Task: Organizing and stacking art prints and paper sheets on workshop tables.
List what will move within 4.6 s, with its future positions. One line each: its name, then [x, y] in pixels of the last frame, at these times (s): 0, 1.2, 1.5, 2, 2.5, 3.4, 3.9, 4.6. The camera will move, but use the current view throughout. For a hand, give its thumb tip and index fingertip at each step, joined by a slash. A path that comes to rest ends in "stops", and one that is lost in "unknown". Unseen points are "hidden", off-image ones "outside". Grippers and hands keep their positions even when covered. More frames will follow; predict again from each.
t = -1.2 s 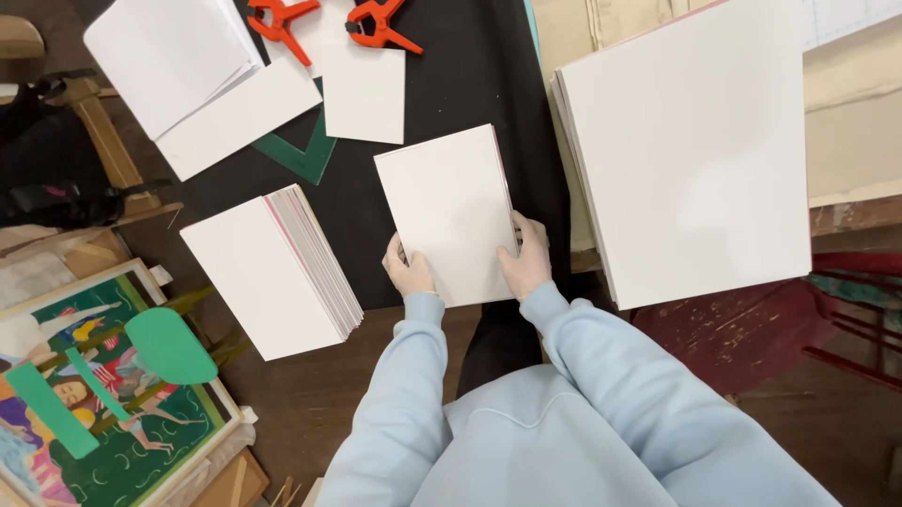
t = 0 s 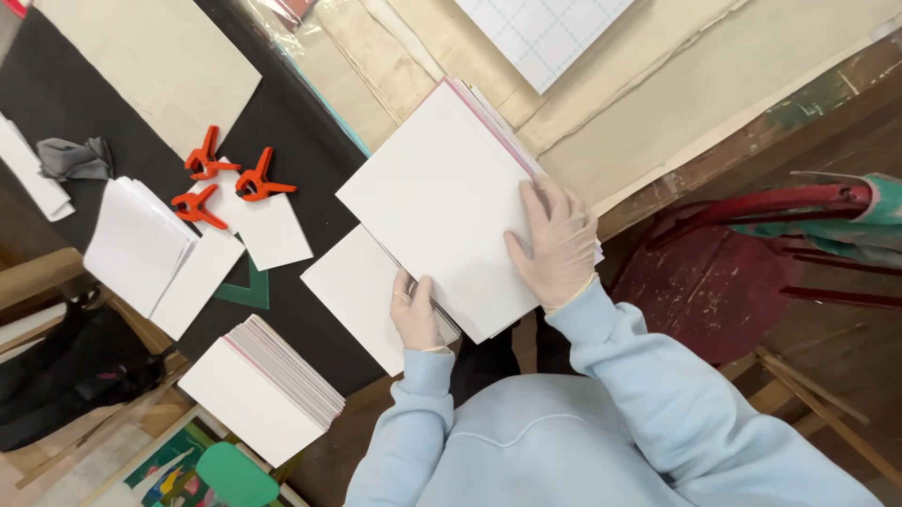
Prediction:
batch of white prints with pink edge: [445, 210] [439, 217] [384, 280] [373, 308] [377, 303] [354, 298] stops
batch of white prints with pale pink edge: hidden hidden [490, 198] [490, 198] [490, 198] [452, 212] [451, 216] [361, 279]
left hand: [427, 277]/[411, 260] [419, 279]/[405, 258] [367, 325]/[354, 303] [349, 345]/[335, 336] [354, 340]/[338, 332] [435, 274]/[413, 259] [437, 277]/[420, 258] [360, 325]/[345, 300]
right hand: [510, 236]/[528, 180] [503, 239]/[506, 188] [437, 321]/[422, 276] [403, 322]/[390, 292] [411, 315]/[398, 287] [519, 235]/[536, 186] [527, 226]/[532, 189] [426, 312]/[409, 283]

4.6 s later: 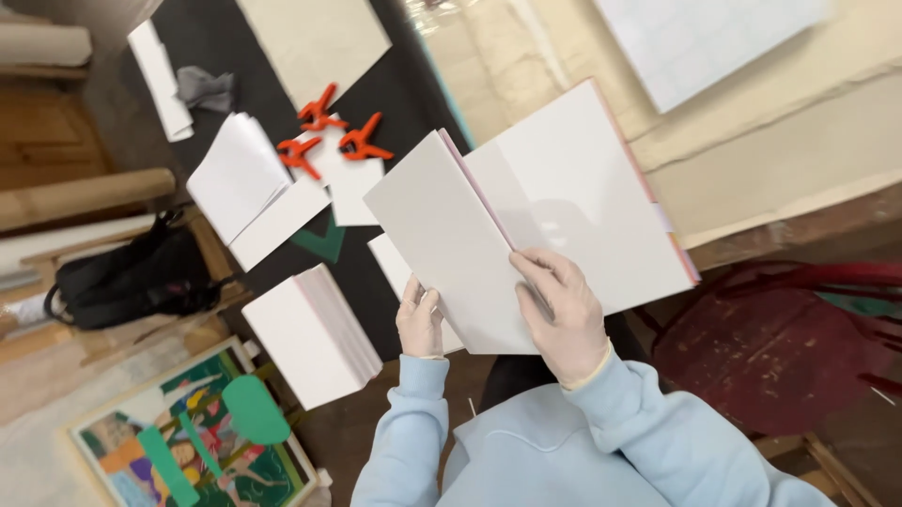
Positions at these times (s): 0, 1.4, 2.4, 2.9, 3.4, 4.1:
batch of white prints with pale pink edge: [451, 246] [428, 264] [428, 264] [428, 264] [428, 264] hidden
batch of white prints with red edge: [585, 197] [585, 197] [540, 205] [540, 205] [510, 228] [433, 284]
left hand: [433, 291]/[422, 265] [460, 281]/[442, 262] [522, 264]/[491, 243] [521, 265]/[488, 245] [489, 281]/[461, 258] [407, 318]/[392, 296]
right hand: [522, 288]/[516, 256] [540, 281]/[556, 242] [637, 232]/[659, 197] [634, 234]/[658, 200] [607, 260]/[623, 223] [470, 298]/[468, 276]

